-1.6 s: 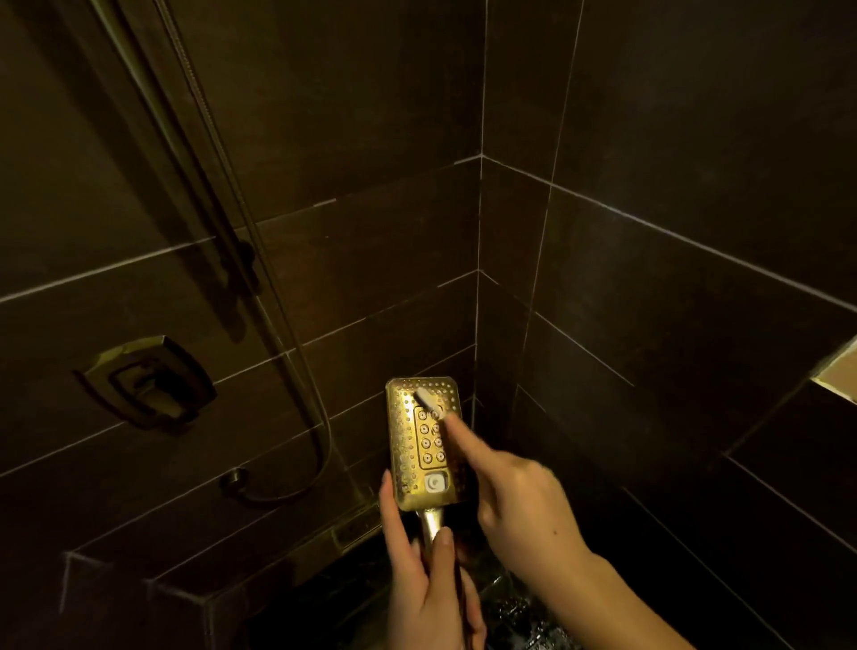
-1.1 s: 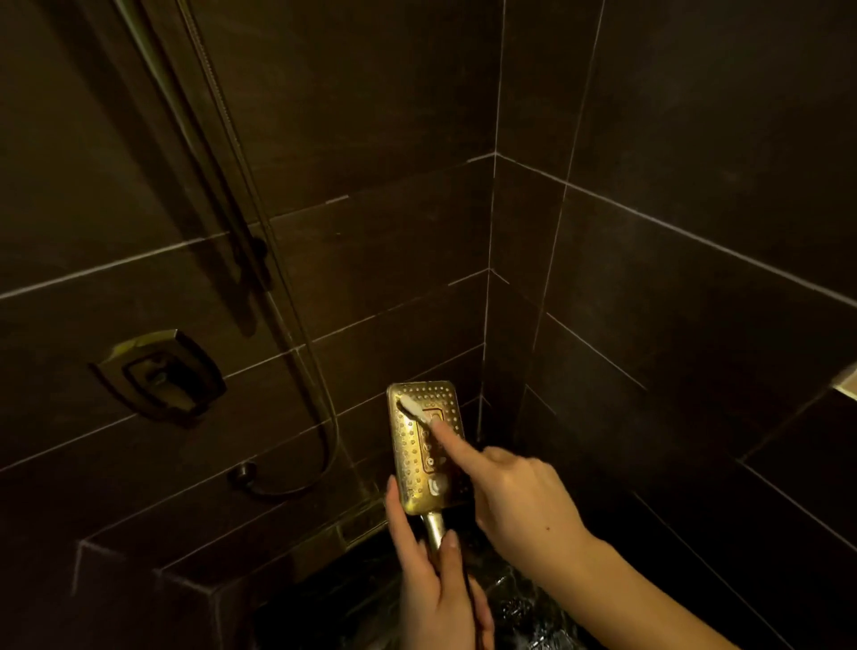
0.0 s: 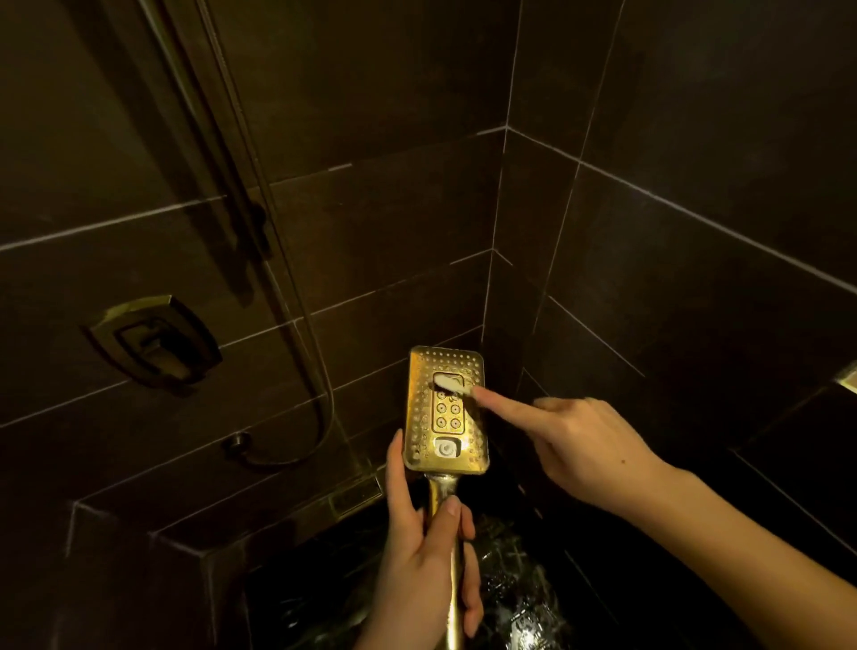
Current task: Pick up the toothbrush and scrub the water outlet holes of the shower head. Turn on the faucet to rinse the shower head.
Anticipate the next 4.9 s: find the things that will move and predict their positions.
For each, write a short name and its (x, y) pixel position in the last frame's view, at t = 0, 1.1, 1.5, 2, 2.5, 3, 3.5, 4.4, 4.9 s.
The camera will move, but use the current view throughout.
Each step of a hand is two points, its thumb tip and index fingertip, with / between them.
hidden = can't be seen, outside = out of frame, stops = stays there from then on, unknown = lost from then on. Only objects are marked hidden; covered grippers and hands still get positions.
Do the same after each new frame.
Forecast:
gold handheld shower head: (446, 434) (424, 443) (423, 442) (441, 440) (468, 431) (486, 415) (545, 420) (787, 446) (669, 404)
white toothbrush: (466, 390) (467, 393) (457, 422) (443, 428) (489, 398) (526, 373) (671, 399) outside outside
left hand: (459, 501)/(408, 430) (433, 511)/(386, 436) (433, 506)/(386, 440) (450, 501)/(406, 433) (465, 491)/(437, 413) (486, 475)/(449, 404) (537, 483)/(504, 394) (768, 504)/(757, 406) (664, 462)/(639, 378)
right hand: (528, 427)/(474, 374) (546, 432)/(475, 380) (520, 470)/(463, 406) (498, 477)/(458, 406) (553, 432)/(496, 376) (566, 446)/(546, 362) (677, 439)/(668, 382) outside outside

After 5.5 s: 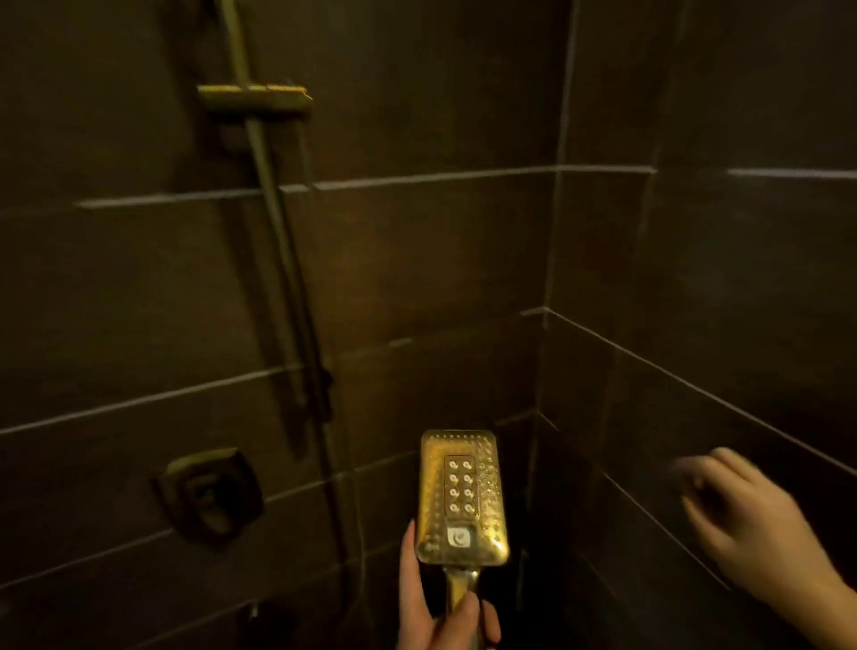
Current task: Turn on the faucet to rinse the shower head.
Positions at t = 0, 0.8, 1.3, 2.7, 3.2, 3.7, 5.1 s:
gold handheld shower head: (461, 523) (123, 242) (118, 236) (101, 588) (1, 621) outside outside
metal shower hose: (351, 469) (302, 310) (309, 292) (328, 606) (260, 604) (278, 587) (264, 611)
left hand: (513, 649)/(435, 512) (160, 302)/(53, 224) (175, 303)/(54, 226) (133, 625)/(61, 590) outside outside outside
right hand: (680, 514)/(660, 477) (261, 66)/(269, 68) (262, 66)/(266, 68) (268, 500)/(275, 513) (192, 530)/(201, 536) (194, 543)/(199, 541) (202, 533)/(200, 532)

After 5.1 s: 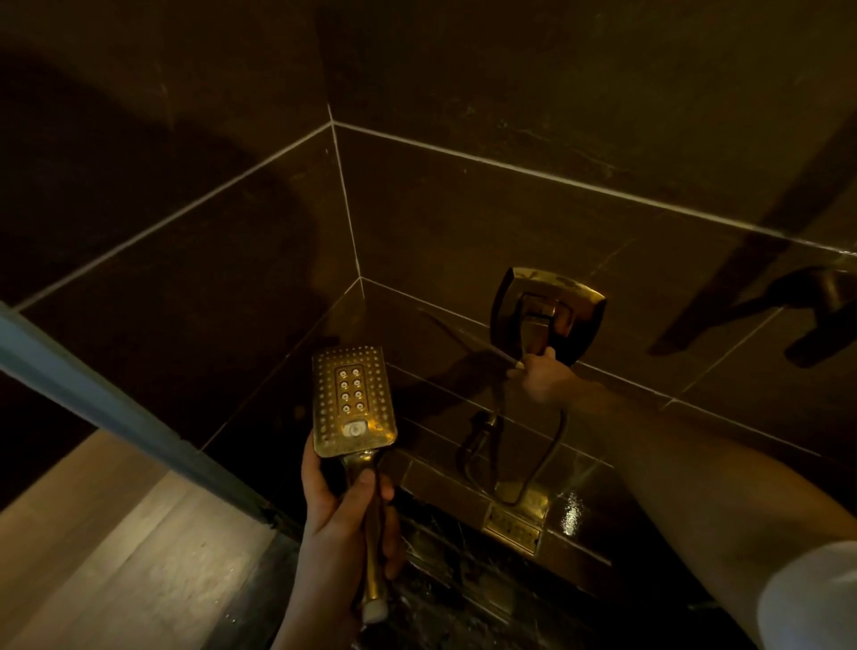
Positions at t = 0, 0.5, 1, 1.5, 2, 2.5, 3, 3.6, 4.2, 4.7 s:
gold handheld shower head: (355, 425) (436, 473) (650, 558) (721, 593) (716, 578) (720, 579) (722, 586) (708, 574) (708, 580) (692, 541)
metal shower hose: (533, 474) (548, 563) outside outside outside outside outside outside outside outside
left hand: (371, 473)/(334, 410) (436, 511)/(416, 457) (641, 599)/(634, 529) (716, 643)/(706, 565) (709, 617)/(689, 546) (715, 616)/(698, 543) (712, 620)/(700, 548) (701, 612)/(682, 541) (704, 621)/(699, 554) (682, 583)/(663, 507)
right hand: (526, 369)/(518, 362) (557, 460)/(558, 480) (676, 570)/(671, 589) (740, 602)/(728, 619) (753, 630)/(734, 648) (733, 632)/outside (772, 603)/(749, 624) (759, 649)/outside (750, 601)/(718, 609) (770, 600)/(765, 622)

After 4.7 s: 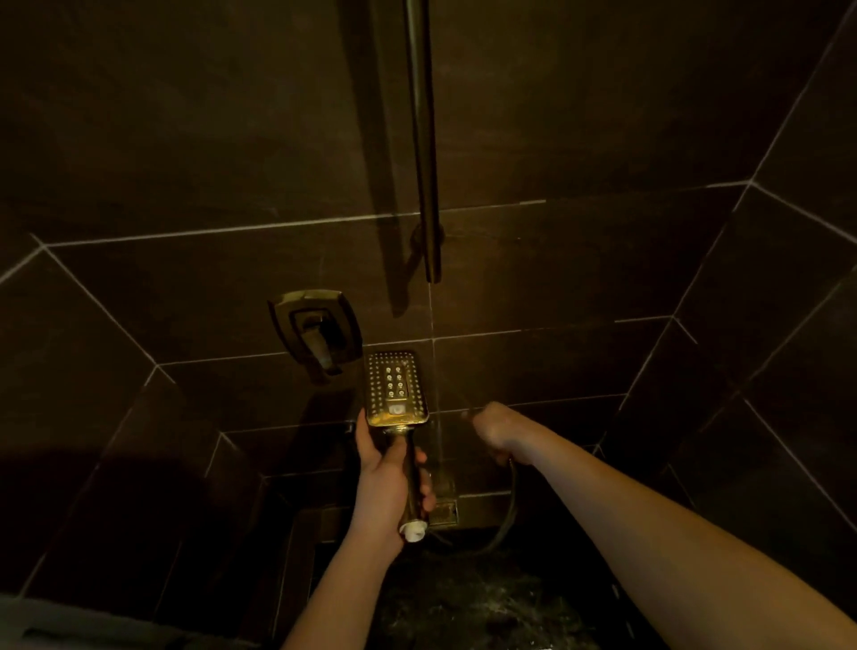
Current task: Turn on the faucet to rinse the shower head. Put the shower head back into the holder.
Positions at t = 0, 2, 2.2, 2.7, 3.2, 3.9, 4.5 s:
gold handheld shower head: (398, 407) (169, 482) (166, 460) (287, 375) (362, 341) (344, 345) (354, 347)
metal shower hose: (498, 539) (364, 459) (323, 486) (407, 567) hidden hidden hidden
left hand: (401, 434)/(376, 398) (182, 501)/(131, 489) (192, 469)/(141, 470) (321, 388)/(328, 385) (395, 370)/(399, 365) (416, 353)/(417, 361) (402, 348)/(426, 379)
right hand: (467, 419)/(467, 432) (314, 383)/(314, 380) (307, 413)/(321, 420) (372, 462)/(375, 463) (442, 468)/(440, 477) (441, 483)/(447, 488) (427, 477)/(424, 497)

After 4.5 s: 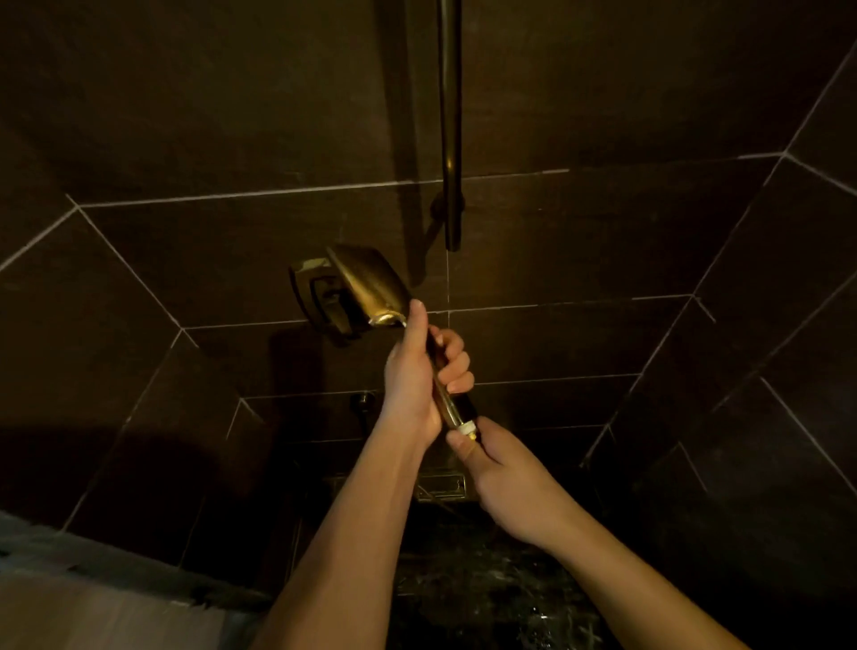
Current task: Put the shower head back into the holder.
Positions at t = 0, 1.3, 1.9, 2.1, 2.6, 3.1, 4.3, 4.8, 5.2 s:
gold handheld shower head: (380, 303) (376, 291) (413, 265) (413, 260) (382, 267) (376, 271) (449, 254) (436, 268) (440, 273)
metal shower hose: hidden (511, 516) (501, 531) (471, 546) (483, 498) (504, 517) (522, 508) (513, 520) (498, 524)
left hand: (426, 305)/(448, 336) (456, 316)/(445, 333) (393, 276)/(443, 320) (463, 292)/(442, 293) (472, 277)/(469, 286) (442, 270)/(446, 304) (529, 287)/(485, 278) (508, 295)/(487, 297) (485, 330)/(468, 333)
right hand: (447, 427)/(444, 446) (460, 415)/(463, 432) (451, 422)/(456, 437) (465, 409)/(466, 413) (465, 400)/(464, 405) (462, 419)/(485, 426) (486, 396)/(494, 421) (482, 397)/(485, 417) (455, 419)/(465, 445)

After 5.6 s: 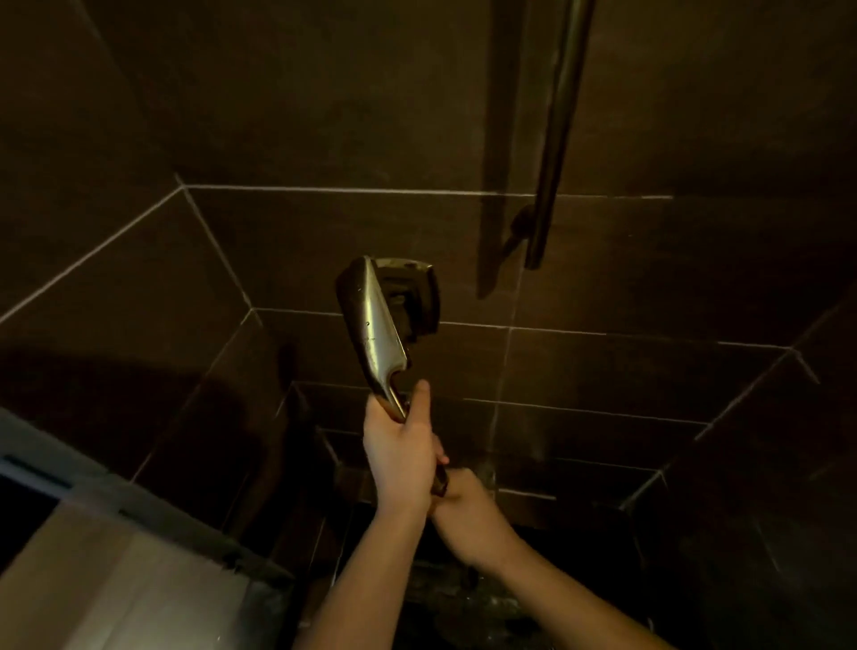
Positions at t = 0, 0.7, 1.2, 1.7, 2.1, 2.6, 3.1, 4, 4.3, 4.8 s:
gold handheld shower head: (382, 354) (179, 487) (177, 489) (190, 446) (194, 447) (197, 446) (189, 452) (193, 432) (197, 432) (217, 426)
metal shower hose: (471, 583) (295, 497) (345, 503) (317, 472) (310, 485) (331, 488) (331, 480) (319, 458) (333, 465) (313, 464)
metal faucet lever: (404, 319) (378, 312) (382, 317) stops
left hand: (421, 386)/(412, 392) (221, 496)/(223, 502) (217, 510)/(219, 505) (228, 466)/(227, 461) (231, 468)/(226, 458) (235, 464)/(225, 454) (230, 468)/(221, 459) (236, 453)/(231, 442) (238, 453)/(230, 442) (253, 442)/(235, 442)
right hand: (407, 493)/(411, 517) (379, 327)/(391, 334) (387, 325)/(406, 319) (390, 322)/(399, 329) (388, 323)/(396, 330) (391, 322)/(397, 328) (391, 323)/(394, 329) (392, 323)/(400, 328) (392, 323)/(404, 326) (390, 332)/(400, 326)

